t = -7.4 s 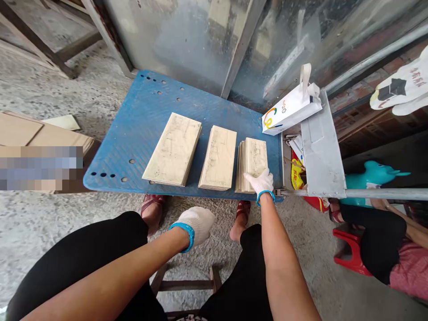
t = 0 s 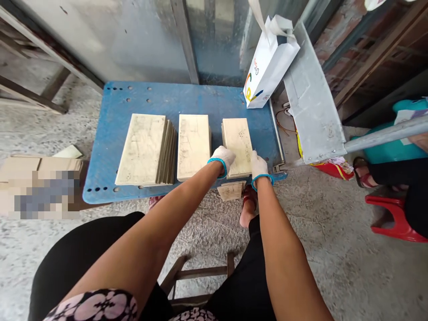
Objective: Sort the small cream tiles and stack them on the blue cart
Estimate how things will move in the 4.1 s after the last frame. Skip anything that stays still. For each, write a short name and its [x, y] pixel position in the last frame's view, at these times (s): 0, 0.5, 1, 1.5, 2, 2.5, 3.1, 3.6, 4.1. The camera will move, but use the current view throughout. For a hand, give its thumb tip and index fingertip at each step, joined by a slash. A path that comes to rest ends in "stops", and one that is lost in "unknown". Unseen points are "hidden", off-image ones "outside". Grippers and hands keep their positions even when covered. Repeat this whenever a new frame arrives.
bunch of small cream tiles: [237, 145] [237, 145] [238, 151] [242, 158] [241, 165] [236, 181] [237, 208] [236, 195] [233, 190]
right hand: [255, 151]/[248, 159] [254, 153]/[248, 161] [255, 159]/[249, 166] [257, 161]/[253, 173] [260, 169]/[253, 178] [259, 178]/[260, 170] [247, 208]/[242, 204] [241, 196]/[239, 192] [240, 193]/[242, 192]

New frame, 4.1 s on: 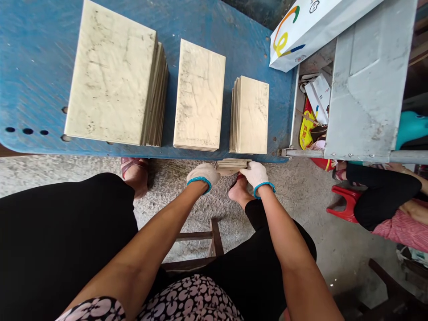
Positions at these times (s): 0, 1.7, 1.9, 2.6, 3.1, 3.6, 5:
bunch of small cream tiles: [253, 116] [257, 118] [257, 119] [259, 131] [257, 150] [255, 177] [233, 174]
left hand: [217, 175]/[212, 174] [246, 156]/[239, 140] [246, 157]/[241, 144] [251, 151]/[248, 148] [258, 146]/[253, 143] [245, 193]/[247, 187] [217, 173]/[212, 175]

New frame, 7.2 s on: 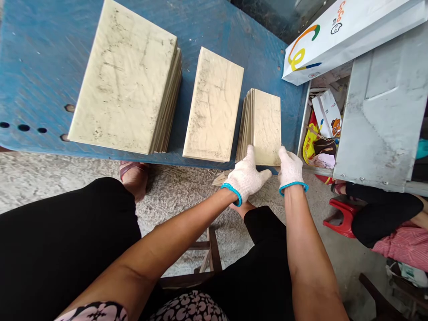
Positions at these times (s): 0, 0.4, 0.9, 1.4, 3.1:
bunch of small cream tiles: [267, 128] [268, 126] [271, 134] [265, 181] [240, 188]
left hand: [268, 173]/[249, 145] [271, 171]/[251, 144] [268, 159]/[250, 147] [272, 171]/[265, 165] [228, 193]/[220, 191]
right hand: [280, 147]/[276, 152] [285, 142]/[274, 145] [294, 152]/[279, 152] unknown

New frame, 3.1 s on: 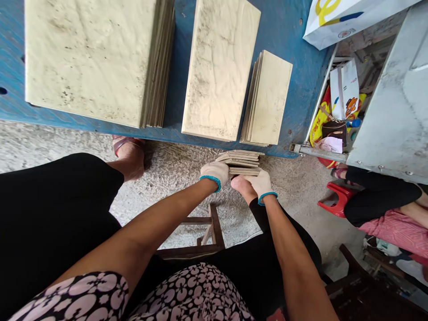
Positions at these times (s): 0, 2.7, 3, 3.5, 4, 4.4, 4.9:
bunch of small cream tiles: [242, 169] hidden hidden hidden hidden [223, 164] [223, 164]
left hand: [230, 174]/[222, 171] [265, 171]/[261, 150] [262, 155]/[248, 125] [261, 152]/[248, 122] [262, 150]/[248, 120] [272, 151]/[255, 122] [274, 149]/[250, 122]
right hand: [244, 168]/[245, 167] [284, 136]/[278, 139] [280, 127]/[273, 131] [277, 122]/[270, 124] [280, 122]/[274, 125] [286, 118]/[280, 123] [285, 113]/[278, 119]

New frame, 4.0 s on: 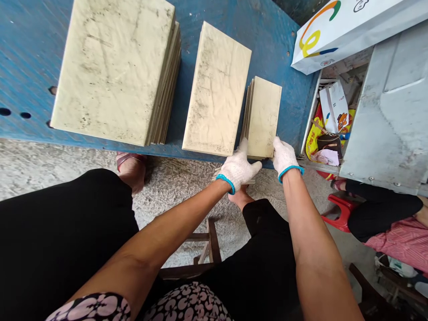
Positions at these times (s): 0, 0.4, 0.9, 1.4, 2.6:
bunch of small cream tiles: [264, 118] [267, 117] [267, 117] [268, 115] [270, 205]
left hand: [258, 163]/[245, 136] [268, 165]/[250, 138] [269, 163]/[246, 138] [276, 162]/[248, 135] [274, 213]/[270, 196]
right hand: [274, 137]/[269, 140] [280, 134]/[274, 138] [279, 129]/[272, 135] [284, 126]/[271, 139] [269, 221]/[270, 207]

